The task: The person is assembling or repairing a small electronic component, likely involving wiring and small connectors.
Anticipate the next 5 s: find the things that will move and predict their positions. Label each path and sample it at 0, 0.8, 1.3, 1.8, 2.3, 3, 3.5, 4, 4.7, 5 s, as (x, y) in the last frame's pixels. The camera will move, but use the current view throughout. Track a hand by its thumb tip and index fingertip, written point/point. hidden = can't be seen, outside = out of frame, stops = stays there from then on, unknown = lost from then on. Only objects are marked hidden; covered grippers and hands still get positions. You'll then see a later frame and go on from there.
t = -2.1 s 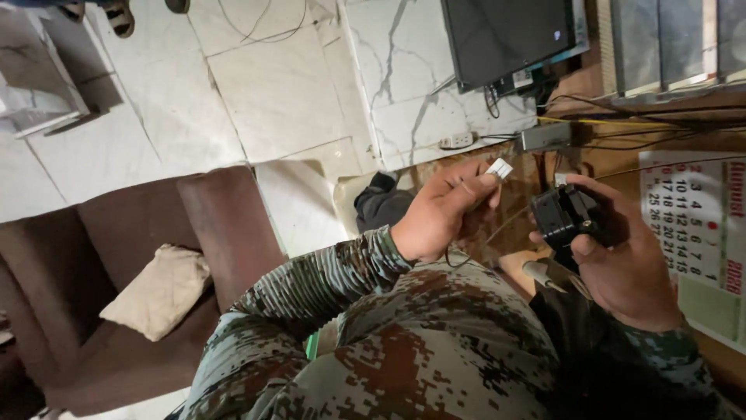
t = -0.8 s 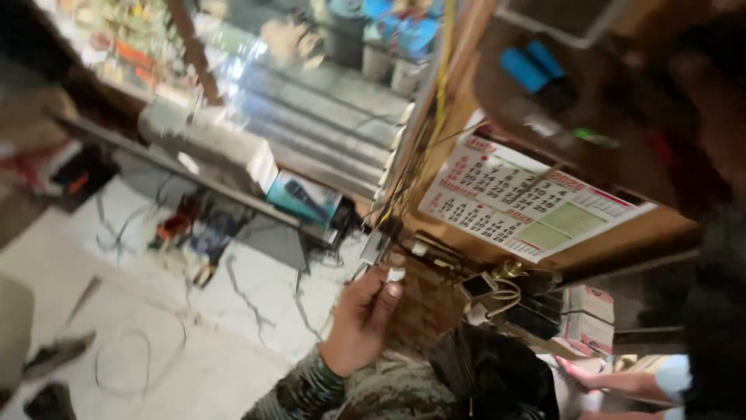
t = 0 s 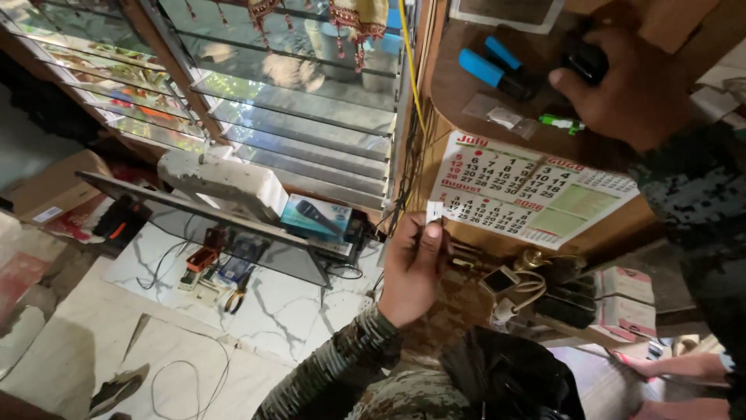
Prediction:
black fiber cleaver: (585, 62) (565, 93) stops
thin cable with white connector: (435, 211) (543, 175) (580, 174) (544, 207) (494, 197) (494, 210) (486, 219) (482, 220) (480, 234) (479, 235)
slim white fiber guide: (434, 219) (494, 155) (534, 124) (520, 112) stops
left hand: (433, 227)/(442, 232) (503, 174)/(498, 158) (546, 116)/(537, 90) (534, 225)/(548, 207) (487, 219)/(494, 200) (484, 231)/(487, 212) (480, 237)/(479, 221) (467, 232)/(477, 223) (473, 241)/(472, 234) (473, 241)/(469, 240)
right hand: (557, 83)/(584, 45) (522, 254)/(507, 257) (551, 245)/(533, 248) (504, 265)/(491, 253) (509, 256)/(510, 219) (503, 223)/(501, 213) (494, 229)/(492, 222) (490, 229)/(489, 220) (480, 244)/(484, 238) (485, 243)/(484, 235)

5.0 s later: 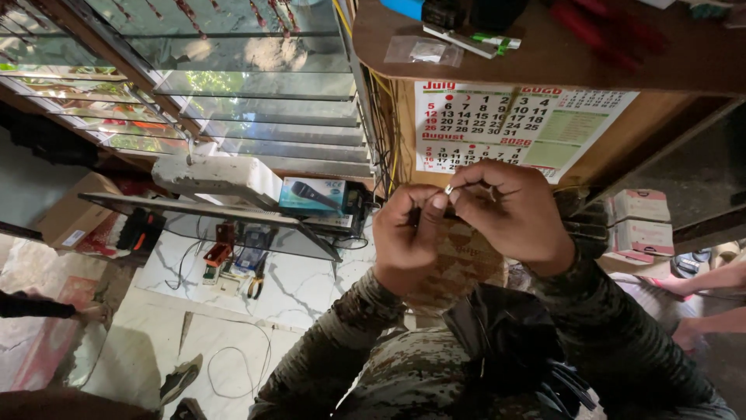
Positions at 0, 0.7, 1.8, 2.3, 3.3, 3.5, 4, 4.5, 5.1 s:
thin cable with white connector: (449, 189) (452, 197) (456, 200) (459, 204) (469, 223) (471, 228) (489, 283) (497, 269) (467, 265)
left hand: (442, 197)/(438, 196) (448, 208)/(445, 205) (448, 205)/(449, 210) (450, 211)/(453, 212) (464, 230)/(467, 227) (465, 234)/(467, 232) (519, 312)/(508, 277) (529, 288)/(523, 275) (502, 282)/(494, 273)
right hand: (456, 196)/(455, 187) (459, 201)/(457, 192) (461, 204)/(459, 195) (466, 213)/(462, 203) (479, 231)/(473, 222) (483, 234)/(479, 222) (575, 335)/(567, 318) (539, 332)/(533, 316) (488, 307)/(481, 269)

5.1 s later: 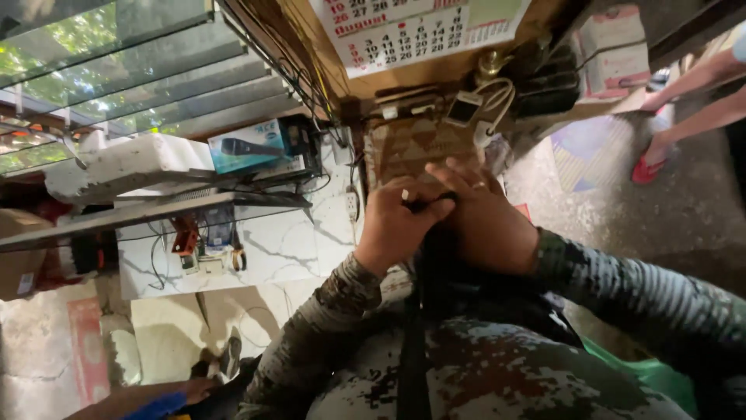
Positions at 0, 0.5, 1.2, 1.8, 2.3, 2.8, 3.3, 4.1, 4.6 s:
thin cable with white connector: (406, 195) (414, 209) (430, 211) (431, 218) (428, 222) (398, 206) (295, 195) (334, 140) (351, 135)
small packet with green connector: hidden hidden hidden hidden (576, 222) outside outside stops
crumpled clear plastic bag: hidden (493, 228) (490, 221) (492, 225) (493, 234) (490, 267) stops
left hand: (449, 201)/(439, 193) (459, 219)/(451, 199) (470, 213)/(474, 191) (468, 215)/(471, 195) (464, 222)/(467, 199) (449, 227)/(445, 182) (351, 175)/(347, 167) (336, 156)/(354, 150) (354, 154)/(362, 149)
right hand: (445, 228)/(426, 189) (510, 222)/(498, 215) (516, 239)/(517, 232) (504, 246)/(500, 230) (592, 208)/(598, 208) outside (440, 61)/(439, 53) (426, 159)/(417, 152) (480, 130)/(469, 114)

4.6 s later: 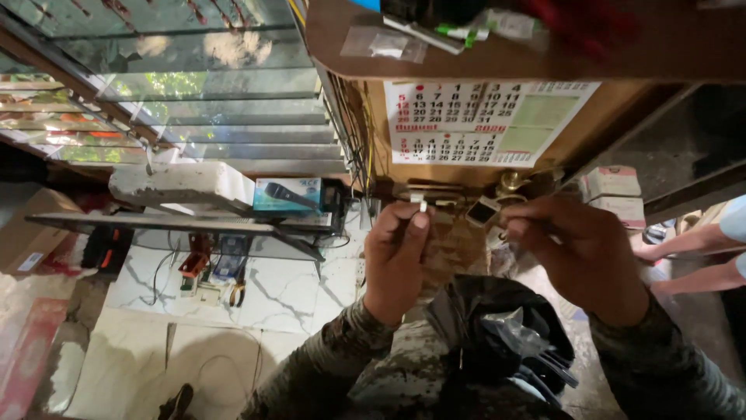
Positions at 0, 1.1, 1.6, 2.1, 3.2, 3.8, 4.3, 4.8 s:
thin cable with white connector: (422, 207) (448, 212) (447, 211) (433, 210) (430, 217) (420, 222) (397, 232) (390, 238)
left hand: (421, 220)/(427, 219) (438, 235)/(444, 232) (434, 237)/(436, 233) (424, 231)/(428, 231) (419, 227)/(429, 233) (419, 236)/(422, 229) (392, 249)/(395, 238) (387, 253)/(386, 240)
right hand: (518, 226)/(511, 214) (458, 213)/(450, 210) (450, 215)/(444, 222) (440, 223)/(435, 213) (435, 222)/(435, 220) (469, 203)/(465, 193) (540, 240)/(539, 230) (400, 246)/(397, 235)

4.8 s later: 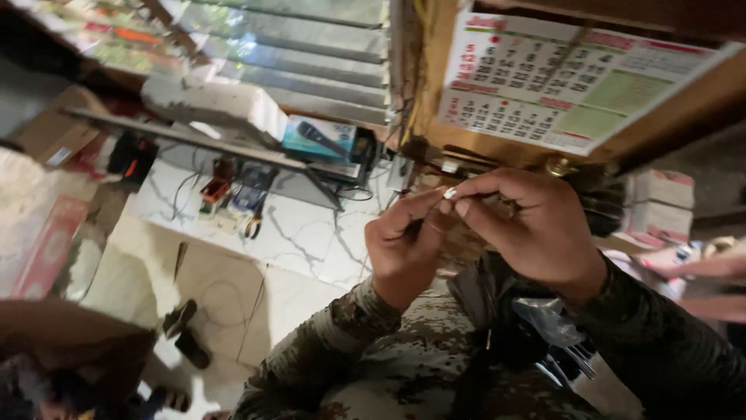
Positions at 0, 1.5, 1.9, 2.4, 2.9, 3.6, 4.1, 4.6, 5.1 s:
thin cable with white connector: (450, 194) (431, 182) (438, 185) (437, 186) (440, 183) (448, 185) (451, 193) (418, 191) (462, 190)
left hand: (442, 210)/(443, 195) (425, 197)/(435, 200) (431, 199)/(435, 197) (432, 202)/(431, 200) (435, 207)/(427, 184) (435, 204)/(434, 187) (440, 209)/(440, 198) (409, 202)/(408, 196) (455, 201)/(453, 195)
right hand: (462, 205)/(460, 192) (440, 188)/(440, 177) (445, 188)/(442, 178) (450, 195)/(447, 186) (449, 193)/(448, 181) (454, 194)/(448, 186) (456, 192)/(450, 187) (581, 305)/(579, 286) (586, 266)/(576, 249)

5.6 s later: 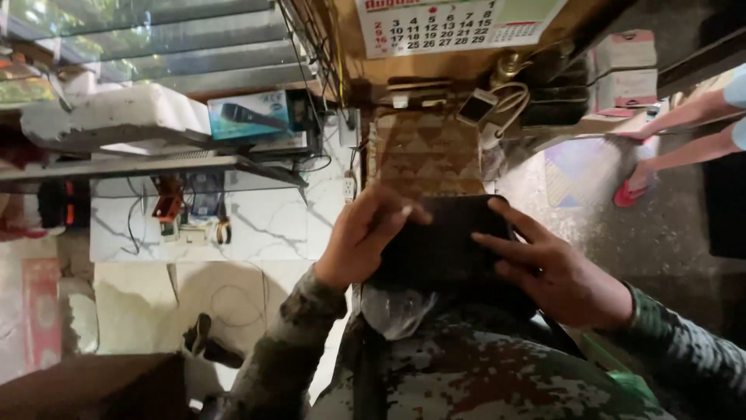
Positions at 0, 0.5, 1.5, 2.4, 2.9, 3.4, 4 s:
thin cable with white connector: (407, 211) (416, 257) (392, 262) (447, 256) (441, 273) (431, 277) (437, 276)
left hand: (401, 209)/(400, 204) (405, 261)/(405, 254) (385, 262)/(385, 262) (437, 255)/(432, 249) (433, 273)/(431, 265) (424, 278)/(433, 269) (430, 277)/(439, 269)
right hand: (501, 271)/(475, 241) (464, 219)/(451, 197) (495, 214)/(509, 213) (501, 223)/(482, 198) (471, 225)/(446, 205) (449, 211)/(448, 203) (466, 224)/(455, 211)

